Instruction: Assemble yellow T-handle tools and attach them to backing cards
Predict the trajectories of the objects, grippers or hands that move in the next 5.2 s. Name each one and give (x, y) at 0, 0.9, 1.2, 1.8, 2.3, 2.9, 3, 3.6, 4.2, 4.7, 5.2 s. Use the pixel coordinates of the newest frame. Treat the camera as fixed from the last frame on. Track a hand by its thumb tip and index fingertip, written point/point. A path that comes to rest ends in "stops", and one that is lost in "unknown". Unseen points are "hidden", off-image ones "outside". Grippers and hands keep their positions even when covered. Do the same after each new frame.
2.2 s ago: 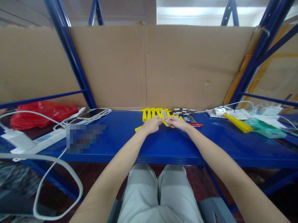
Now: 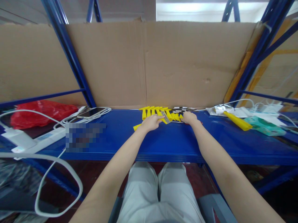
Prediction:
yellow plastic clamp plate: (181, 116) (178, 109) (178, 110) (171, 115) (170, 118) (166, 120) stops
left hand: (160, 120)/(164, 116) (161, 121)/(163, 117) (161, 121)/(163, 117) (161, 121)/(163, 118) (163, 123)/(166, 120) (162, 123)/(163, 125) (162, 123)/(162, 125) (161, 123)/(162, 122) stops
right hand: (182, 119)/(183, 116) (180, 106)/(179, 107) (180, 107)/(177, 108) (171, 114)/(169, 112) (166, 113)/(172, 116) (165, 117)/(165, 119) (165, 118)/(164, 120) (163, 119)/(162, 121) (164, 119)/(163, 121) (164, 116)/(163, 118) (164, 115)/(163, 116)

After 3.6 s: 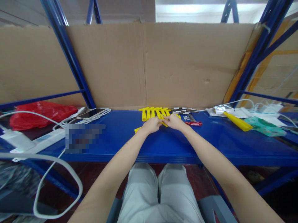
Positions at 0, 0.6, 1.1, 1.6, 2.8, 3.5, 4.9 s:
left hand: (161, 123)/(162, 123) (161, 123)/(163, 122) (161, 123)/(162, 122) (162, 122)/(163, 121) (162, 121)/(164, 115) stops
right hand: (163, 120)/(162, 122) (164, 119)/(163, 122) (164, 117)/(163, 118) (164, 116)/(163, 117) (164, 118)/(164, 117) (165, 117)/(168, 117) (165, 118)/(167, 120)

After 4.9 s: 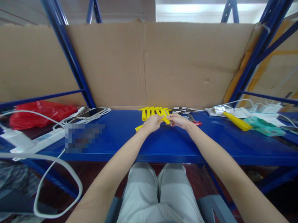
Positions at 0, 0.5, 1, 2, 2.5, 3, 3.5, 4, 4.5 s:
metal scraper blade: hidden hidden (170, 121) (172, 122) (170, 120) (169, 119) (169, 120) (168, 116) (166, 112)
left hand: (162, 121)/(164, 117) (161, 123)/(165, 118) (164, 124)/(169, 120) (166, 125)/(171, 121) (165, 123)/(169, 119) (163, 123)/(167, 119) (163, 123)/(167, 120) (164, 116)/(166, 113) (161, 117)/(163, 113)
right hand: (165, 118)/(166, 120) (163, 120)/(168, 122) (168, 115)/(168, 117) (168, 114)/(169, 114) (173, 111)/(173, 110) (188, 120)/(186, 120) stops

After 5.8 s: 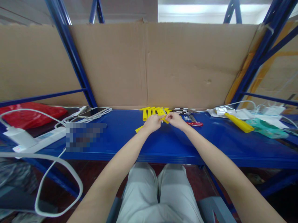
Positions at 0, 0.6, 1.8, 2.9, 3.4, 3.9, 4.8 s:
yellow plastic clamp plate: (164, 116) (163, 115) (163, 113) (160, 109) (162, 109) (162, 110) (166, 114)
left hand: (161, 120)/(165, 116) (160, 119)/(163, 114) (160, 120)/(167, 116) (161, 114)/(158, 105) (161, 114)/(158, 106) (162, 114)/(159, 106) (165, 118)/(165, 111)
right hand: (166, 119)/(166, 120) (165, 115)/(168, 114) (166, 117)/(167, 116) (191, 119)/(188, 119) (189, 120)/(188, 120) (188, 121)/(188, 121) (169, 113)/(170, 114)

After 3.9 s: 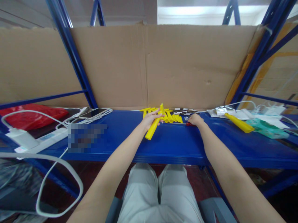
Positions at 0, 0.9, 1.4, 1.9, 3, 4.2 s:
yellow plastic clamp plate: (162, 111) (166, 114) stops
left hand: (162, 115)/(159, 107) (165, 119)/(165, 112) stops
right hand: (188, 121)/(188, 121) (169, 114)/(170, 115) (168, 111)/(169, 114) (167, 111)/(169, 113) (167, 112)/(167, 113) (167, 114)/(167, 111)

